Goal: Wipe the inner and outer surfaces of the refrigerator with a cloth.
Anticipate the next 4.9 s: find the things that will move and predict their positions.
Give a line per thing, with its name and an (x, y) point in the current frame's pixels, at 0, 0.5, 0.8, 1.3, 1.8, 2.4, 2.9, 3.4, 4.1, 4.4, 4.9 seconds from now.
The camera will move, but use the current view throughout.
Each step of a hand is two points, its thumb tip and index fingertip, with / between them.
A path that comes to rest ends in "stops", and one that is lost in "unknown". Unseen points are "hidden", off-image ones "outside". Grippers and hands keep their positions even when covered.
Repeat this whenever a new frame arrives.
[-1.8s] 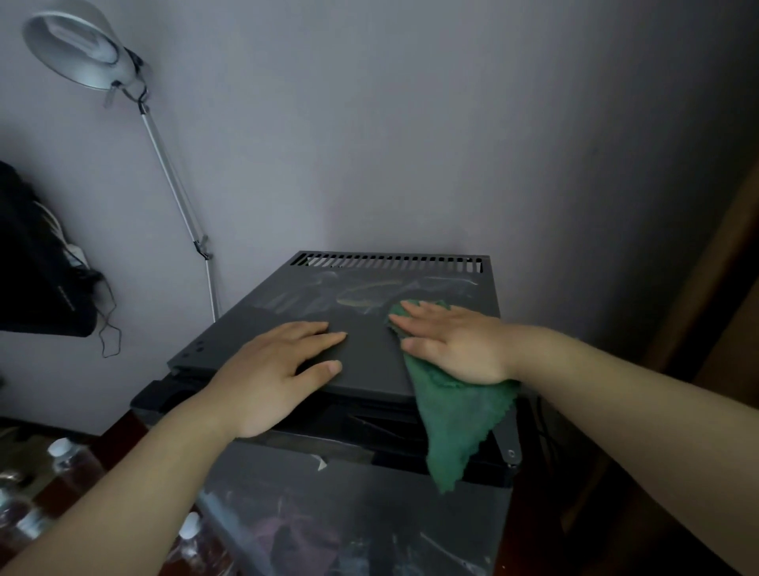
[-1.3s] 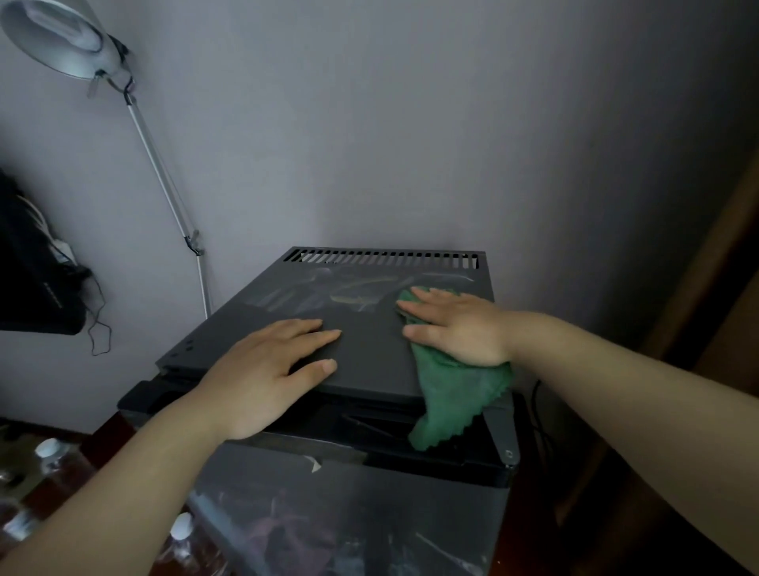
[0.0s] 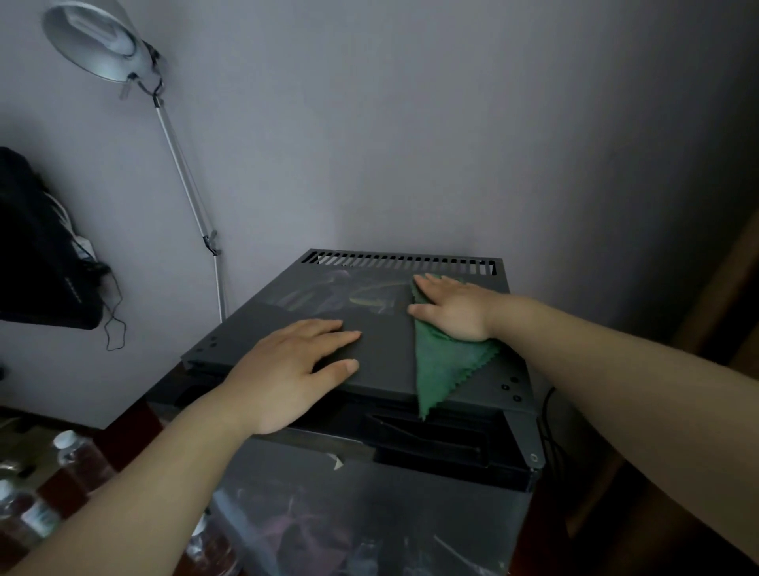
green cleaning cloth: (448, 347) (480, 380) (426, 363) (394, 348) (390, 346) (408, 331) (354, 373) (339, 375) (350, 331) (316, 340) (303, 332)
left hand: (352, 361)/(360, 328) (352, 362)/(362, 329) (342, 357)/(350, 322) (263, 362)/(286, 327) (242, 356)/(283, 327) (244, 350)/(283, 322) (245, 351)/(273, 296) (246, 352)/(260, 282) (243, 348)/(272, 318) (234, 339)/(256, 320) (240, 341)/(253, 317)
right hand: (409, 306)/(415, 274) (429, 335)/(424, 301) (384, 321)/(392, 290) (355, 306)/(371, 281) (351, 303)/(365, 280) (374, 293)/(392, 272) (316, 319)/(329, 286) (301, 324)/(303, 295) (306, 299)/(304, 278) (271, 307)/(269, 285) (260, 303)/(255, 282)

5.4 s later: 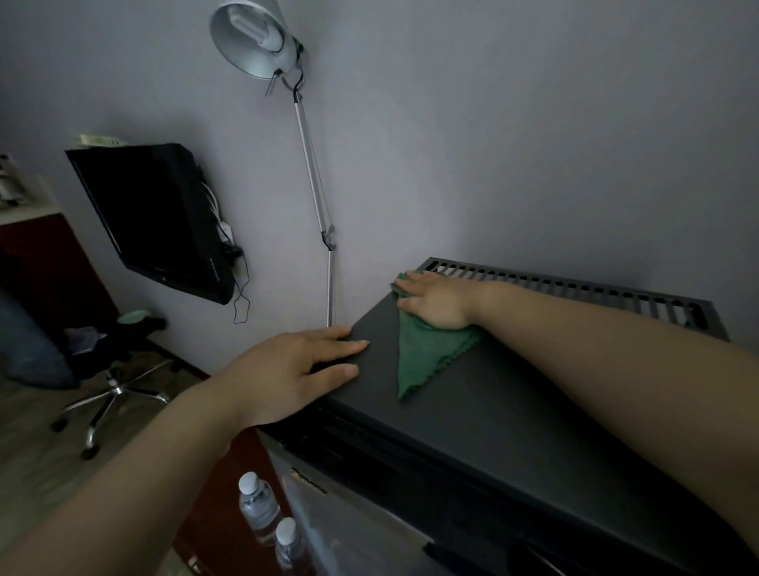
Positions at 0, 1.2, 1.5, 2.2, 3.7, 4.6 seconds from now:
green cleaning cloth: (429, 338) (459, 308) (494, 314) (530, 325) outside (601, 477)
left hand: (354, 370)/(370, 340) (405, 311)/(415, 279) (404, 306)/(415, 280) (406, 309)/(422, 286) (616, 387)/(567, 327) (369, 380)/(398, 332)
right hand: (397, 302)/(396, 278) (440, 269)/(445, 252) (475, 272)/(484, 256) (515, 276)/(530, 261) (757, 496)/(686, 426) (531, 375)/(544, 335)

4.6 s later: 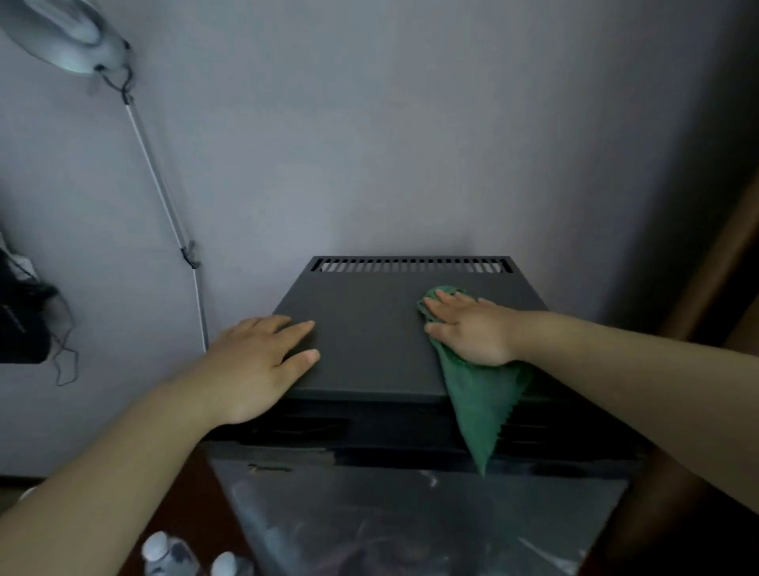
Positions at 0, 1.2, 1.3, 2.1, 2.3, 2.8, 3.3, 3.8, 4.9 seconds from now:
green cleaning cloth: (480, 378) (312, 461) (315, 466) (478, 534) outside outside outside (576, 532) (376, 533)
left hand: (314, 350)/(313, 317) (236, 431)/(272, 375) (258, 445)/(297, 393) (411, 505)/(406, 452) outside/(574, 553) outside/(698, 557) (613, 543)/(622, 542) (379, 441)/(421, 403) (327, 433)/(370, 415)
right hand: (425, 322)/(425, 294) (301, 468)/(321, 400) (308, 488)/(342, 416) (504, 438)/(508, 429) (594, 475)/(611, 452) outside outside/(672, 568) (552, 533)/(570, 482) (351, 529)/(372, 520)

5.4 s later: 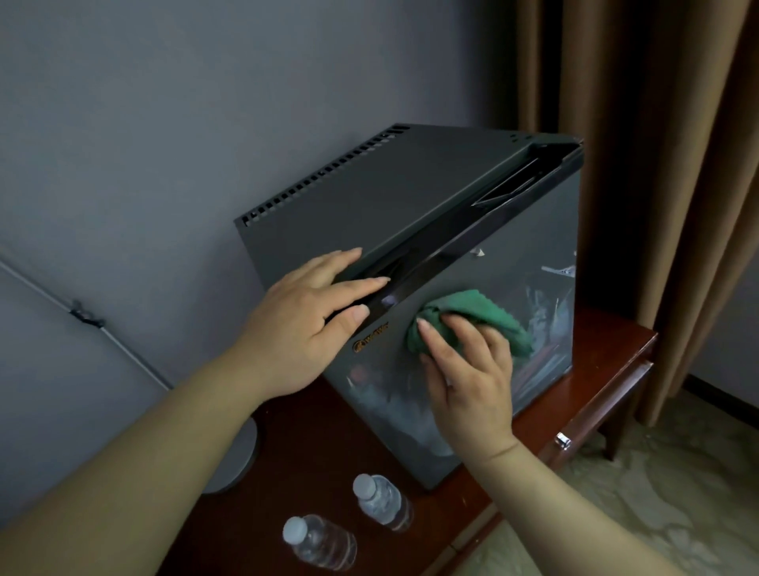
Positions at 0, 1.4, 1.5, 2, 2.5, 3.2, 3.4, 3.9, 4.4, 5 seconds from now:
green cleaning cloth: (465, 318) (396, 366) (380, 346) (367, 367) (470, 321) (494, 316) (522, 293) (578, 202) (579, 210) (567, 274)
left hand: (361, 303)/(384, 272) (352, 289)/(381, 274) (340, 282)/(379, 273) (328, 274)/(377, 271) (370, 309)/(384, 270) (476, 272)/(486, 197) (498, 255)/(510, 183) (543, 211)/(547, 153) (539, 206)/(549, 143) (547, 197)/(544, 147)
right hand: (434, 346)/(429, 320) (379, 387)/(369, 367) (367, 369)/(366, 346) (349, 395)/(329, 378) (450, 341)/(450, 310) (487, 327)/(500, 295) (497, 305)/(512, 273) (575, 211)/(587, 190) (577, 218)/(586, 193) (549, 289)/(563, 253)

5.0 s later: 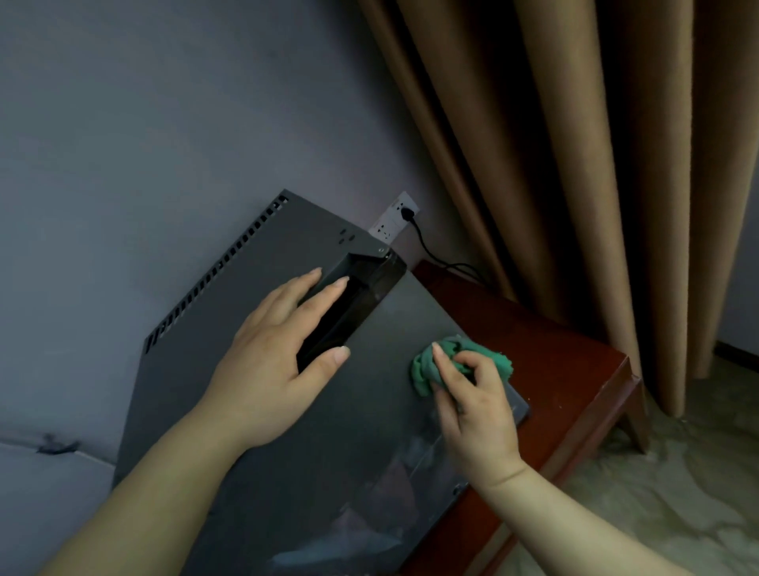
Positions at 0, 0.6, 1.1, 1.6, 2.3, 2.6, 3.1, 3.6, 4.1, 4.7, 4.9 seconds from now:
green cleaning cloth: (453, 363) (462, 356) (426, 369) (359, 387) (293, 514) (298, 527) (287, 535) (280, 563) (316, 514) (345, 521) (328, 514)
left hand: (346, 343)/(341, 272) (341, 351)/(337, 275) (338, 350)/(334, 275) (283, 453)/(223, 387) (202, 552)/outside (230, 562)/(170, 569) outside outside/(200, 562) (257, 562)/(204, 573) (266, 566)/(214, 563) (260, 553)/(216, 562)
right hand: (438, 382)/(442, 342) (452, 370)/(470, 340) (407, 381)/(418, 344) (361, 418)/(337, 386) (302, 543)/(273, 531) (303, 553)/(279, 547) (291, 566)/(268, 562) outside (324, 529)/(295, 526) (355, 536)/(323, 538) (329, 547)/(298, 528)

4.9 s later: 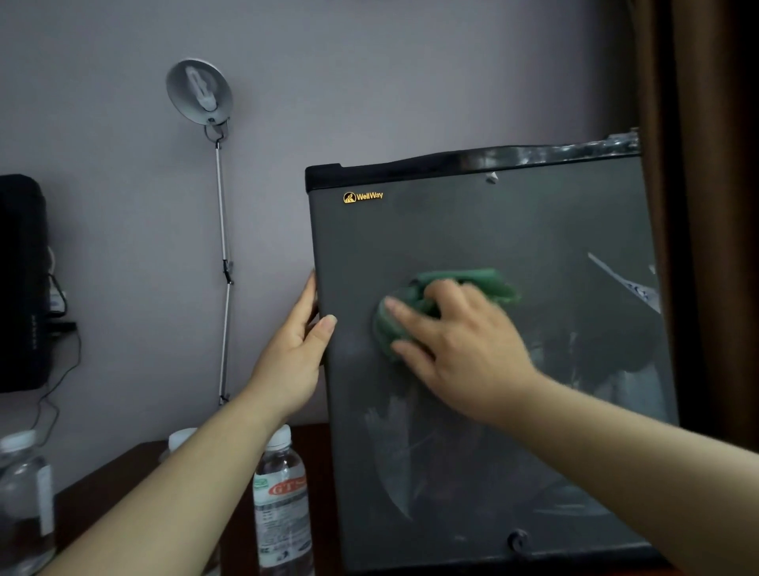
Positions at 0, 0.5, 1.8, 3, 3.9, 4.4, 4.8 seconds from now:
green cleaning cloth: (429, 299) (402, 468) (384, 512) (447, 431) (526, 359) (537, 316) (498, 301)
left hand: (329, 318)/(319, 269) (330, 317)/(319, 270) (333, 330)/(323, 287) (369, 345)/(325, 297) (413, 376)/(394, 312) stops
right hand: (398, 336)/(393, 295) (382, 515)/(357, 475) (371, 565)/(340, 551) (446, 468)/(413, 437) (510, 378)/(490, 344) (523, 330)/(507, 294) (485, 317)/(462, 292)

